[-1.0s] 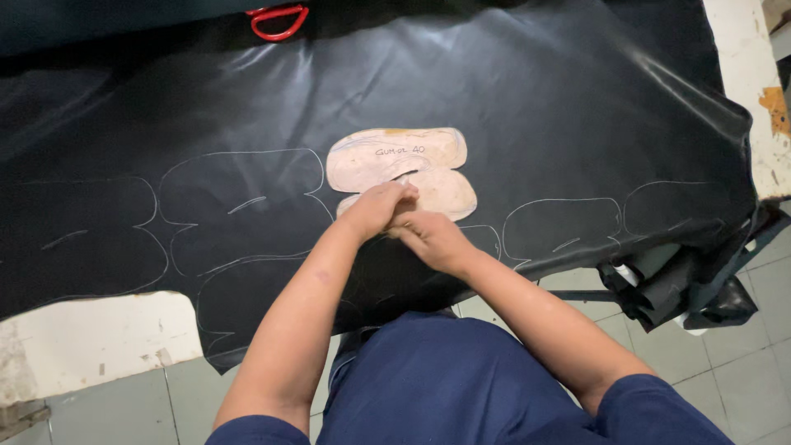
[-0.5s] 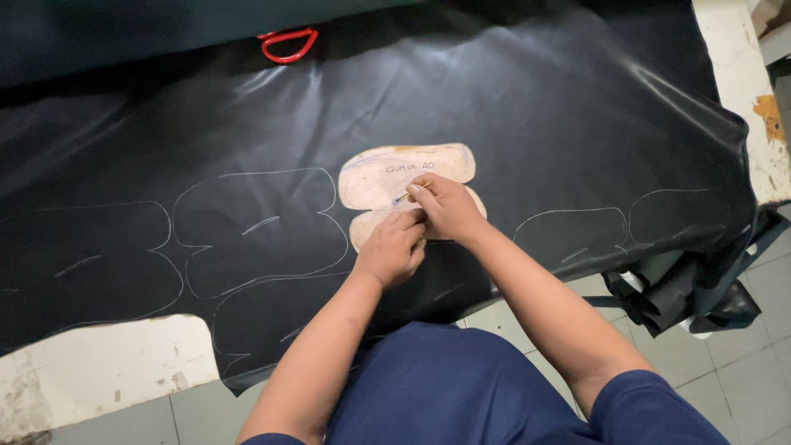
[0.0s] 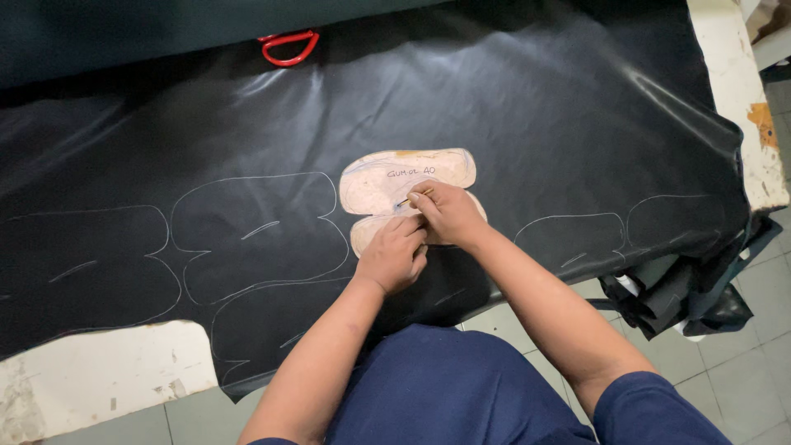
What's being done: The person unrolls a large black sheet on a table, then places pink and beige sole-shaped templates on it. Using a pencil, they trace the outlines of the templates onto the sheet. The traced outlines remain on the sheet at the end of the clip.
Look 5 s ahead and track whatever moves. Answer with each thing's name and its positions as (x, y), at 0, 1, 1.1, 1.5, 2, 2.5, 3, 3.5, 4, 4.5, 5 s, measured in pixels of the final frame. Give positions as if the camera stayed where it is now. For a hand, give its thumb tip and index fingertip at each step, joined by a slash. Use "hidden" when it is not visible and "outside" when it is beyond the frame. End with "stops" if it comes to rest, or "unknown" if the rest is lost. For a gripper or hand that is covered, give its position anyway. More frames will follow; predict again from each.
beige sole-shaped template: (410, 200) (409, 199) (428, 194) (535, 167) (526, 172) (529, 172) stops
thin pencil: (409, 199) (479, 210) (496, 207) (606, 178) (589, 182) (596, 181) (596, 180) (578, 169) (481, 215) (498, 176) (469, 159)
left hand: (424, 250)/(425, 237) (419, 254)/(423, 223) (416, 250)/(414, 215) (465, 236)/(453, 210) (469, 228)/(459, 208) (477, 230)/(464, 206) (476, 228)/(466, 206) (534, 237)/(520, 203) (542, 248)/(523, 226) (543, 249)/(526, 217) (539, 249)/(527, 211)
right hand: (415, 196)/(414, 195) (470, 220)/(478, 218) (486, 216)/(491, 215) (587, 189)/(592, 173) (575, 191)/(574, 178) (576, 189)/(574, 183) (576, 188)/(577, 184) (567, 173)/(569, 171) (483, 214)/(476, 211) (492, 181)/(489, 179) (463, 158)/(460, 157)

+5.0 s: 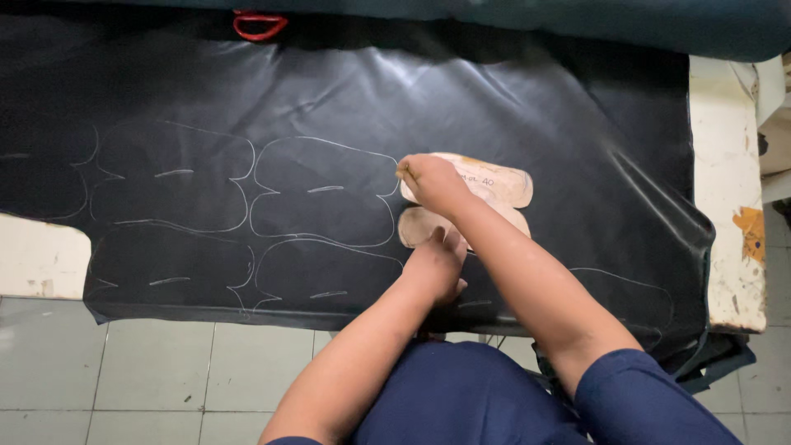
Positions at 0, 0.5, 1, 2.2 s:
thin pencil: (404, 173) (474, 149) (543, 182) hidden
left hand: (459, 286)/(459, 244) (457, 287)/(462, 240) (455, 287)/(462, 241) (466, 199)/(467, 221)
right hand: (397, 170)/(398, 169) (467, 147)/(467, 145) (537, 180)/(535, 179) (442, 254)/(442, 249)

